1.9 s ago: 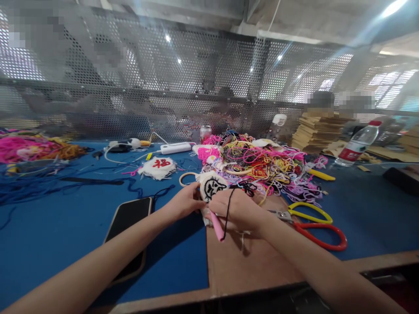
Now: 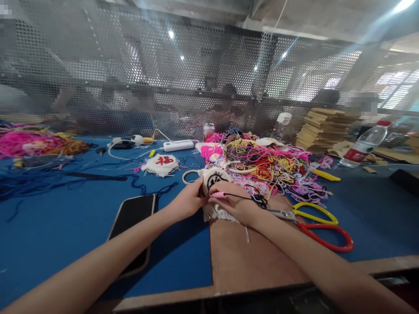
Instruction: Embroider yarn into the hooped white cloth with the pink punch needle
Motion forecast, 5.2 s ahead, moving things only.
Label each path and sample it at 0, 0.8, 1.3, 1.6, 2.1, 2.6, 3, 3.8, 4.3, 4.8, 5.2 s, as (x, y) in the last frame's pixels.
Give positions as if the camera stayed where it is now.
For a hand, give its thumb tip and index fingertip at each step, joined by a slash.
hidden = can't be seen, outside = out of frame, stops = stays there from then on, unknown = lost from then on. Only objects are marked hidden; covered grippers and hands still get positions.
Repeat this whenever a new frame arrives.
pink punch needle: (218, 195) (221, 187) (230, 177) (235, 173) (236, 172) (240, 179) (241, 177) (238, 179) (237, 180) (230, 191) (226, 190)
left hand: (214, 199)/(211, 190) (209, 197)/(218, 184) (213, 199)/(218, 173) (213, 195)/(217, 170) (216, 195)/(217, 168) (215, 190)/(219, 168) (210, 187)/(216, 166) (206, 188)/(213, 165) (206, 188)/(213, 165) (215, 190)/(215, 171) (211, 192)/(215, 173)
right hand: (211, 199)/(211, 200) (216, 192)/(214, 194) (223, 183)/(218, 186) (226, 180)/(220, 184) (225, 179)/(223, 182) (226, 177)/(227, 187) (227, 175)/(228, 184) (225, 176)/(225, 185) (223, 179)/(224, 186) (217, 191)/(215, 190) (215, 192)/(214, 192)

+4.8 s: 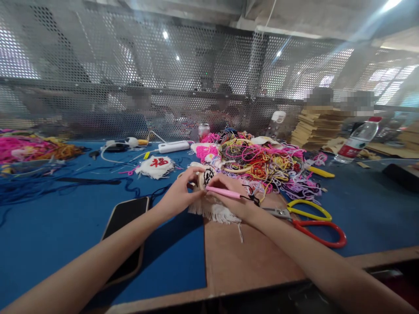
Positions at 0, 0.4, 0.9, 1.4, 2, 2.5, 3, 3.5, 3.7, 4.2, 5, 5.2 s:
pink punch needle: (223, 192) (219, 190) (223, 185) (226, 182) (223, 183) (221, 188) (220, 193) (222, 182) (225, 179) (228, 178) (230, 176) (230, 176)
black yarn: (253, 199) (253, 199) (251, 194) (252, 194) (251, 195) (252, 198) (252, 201) (247, 189) (245, 186) (247, 186) (252, 188) (253, 188)
left hand: (209, 191)/(208, 172) (205, 193)/(209, 174) (203, 194)/(208, 177) (200, 194)/(209, 177) (196, 195)/(209, 177) (201, 193)/(209, 177) stops
right hand: (210, 192)/(208, 191) (208, 193)/(207, 193) (211, 188)/(209, 192) (214, 184)/(211, 186) (213, 185)/(210, 187) unknown

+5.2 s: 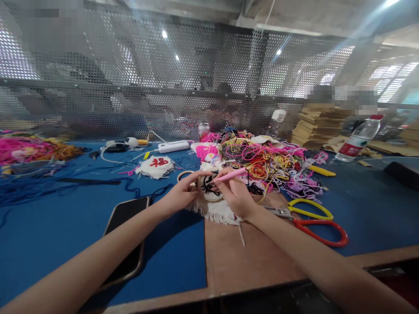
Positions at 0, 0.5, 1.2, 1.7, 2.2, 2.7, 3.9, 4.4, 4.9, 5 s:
hooped white cloth with black embroidery: (211, 193) (212, 193) (215, 199) (216, 213) (217, 217) (214, 222) stops
pink punch needle: (230, 175) (232, 174) (229, 175) (224, 175) (220, 177) (214, 173) (198, 178) stops
scissors with red and yellow handles: (302, 218) (302, 218) (302, 218) (302, 218) (302, 218) (302, 218) (298, 217) (362, 206) (301, 224) (286, 220)
black yarn: (253, 188) (254, 188) (255, 185) (253, 182) (251, 180) (244, 180) (229, 174) (227, 173) stops
left hand: (202, 194)/(212, 175) (201, 194)/(212, 175) (204, 197)/(214, 178) (203, 207)/(218, 184) (203, 208)/(221, 192) (214, 175)/(219, 174) (197, 166)/(197, 163) (197, 167)/(197, 164) (195, 165)/(194, 165) (195, 164)/(194, 165)
right hand: (218, 181)/(216, 181) (219, 180)/(217, 180) (216, 184)/(217, 186) (213, 190)/(217, 192) (210, 193)/(215, 194) (205, 196)/(211, 196) (304, 207)/(298, 207) (372, 221)/(363, 203) (300, 234)/(293, 215) (289, 235)/(282, 213)

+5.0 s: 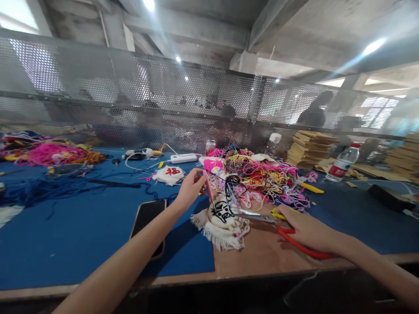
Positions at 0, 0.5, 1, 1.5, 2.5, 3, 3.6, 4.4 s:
pink punch needle: (209, 187) (208, 186) (208, 186) (208, 187) (206, 186) (201, 184) (205, 198) hidden
scissors with red and yellow handles: (278, 222) (252, 215) (245, 212) (245, 213) (247, 213) (275, 213) (305, 216) (305, 216)
left hand: (209, 174)/(208, 175) (208, 175)/(207, 175) (209, 175)/(207, 176) (209, 175)/(207, 176) (206, 175)/(204, 178) (208, 183)/(205, 188) (211, 201)/(206, 207) (220, 194)/(216, 198)
right hand: (280, 235)/(276, 219) (258, 219)/(254, 210) (254, 217)/(250, 208) (256, 218)/(250, 207) (254, 221)/(248, 209) (278, 217)/(279, 212) (260, 205)/(255, 203) (236, 186)/(237, 191)

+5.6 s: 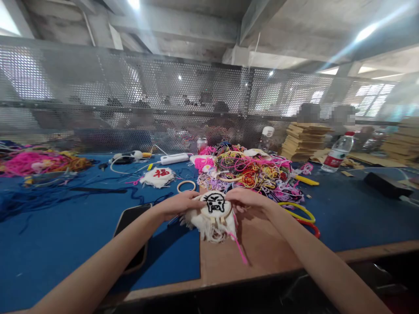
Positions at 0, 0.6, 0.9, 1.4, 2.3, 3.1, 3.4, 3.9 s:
hooped white cloth with black embroidery: (215, 209) (225, 215) (220, 214) stops
pink punch needle: hidden (189, 193) (183, 176) stops
left hand: (208, 203)/(210, 204) (192, 192)/(183, 197) (179, 181)/(178, 175) (192, 197)/(196, 191) (190, 197)/(192, 194) stops
right hand: (224, 198)/(229, 206) (237, 203)/(242, 208) (232, 184)/(233, 188) (241, 181)/(236, 170) (286, 156)/(297, 144) (292, 153)/(290, 155) (280, 155)/(277, 162) (237, 177)/(235, 172)

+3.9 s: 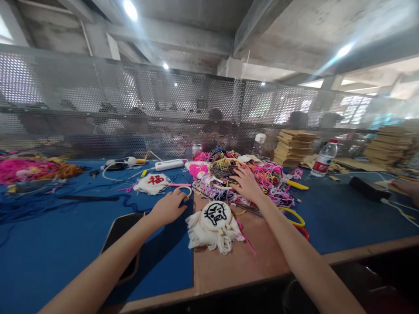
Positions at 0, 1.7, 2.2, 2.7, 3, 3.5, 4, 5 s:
gray-brown yarn bundle: (223, 171) (226, 174) (224, 174) (209, 183) (205, 188) (205, 187) (211, 183) (199, 186)
left hand: (185, 205)/(187, 200) (185, 206)/(187, 201) (185, 206)/(188, 201) (189, 208)/(193, 198) (197, 203)/(209, 200) (202, 204)/(205, 209) (200, 204)/(203, 207) (181, 190)/(179, 190)
right hand: (232, 183)/(230, 178) (284, 164)/(280, 161) (243, 176)/(237, 173) (222, 186)/(215, 187) (206, 216)/(194, 223) (217, 200)/(206, 191) (225, 189)/(219, 186) (232, 183)/(229, 183)

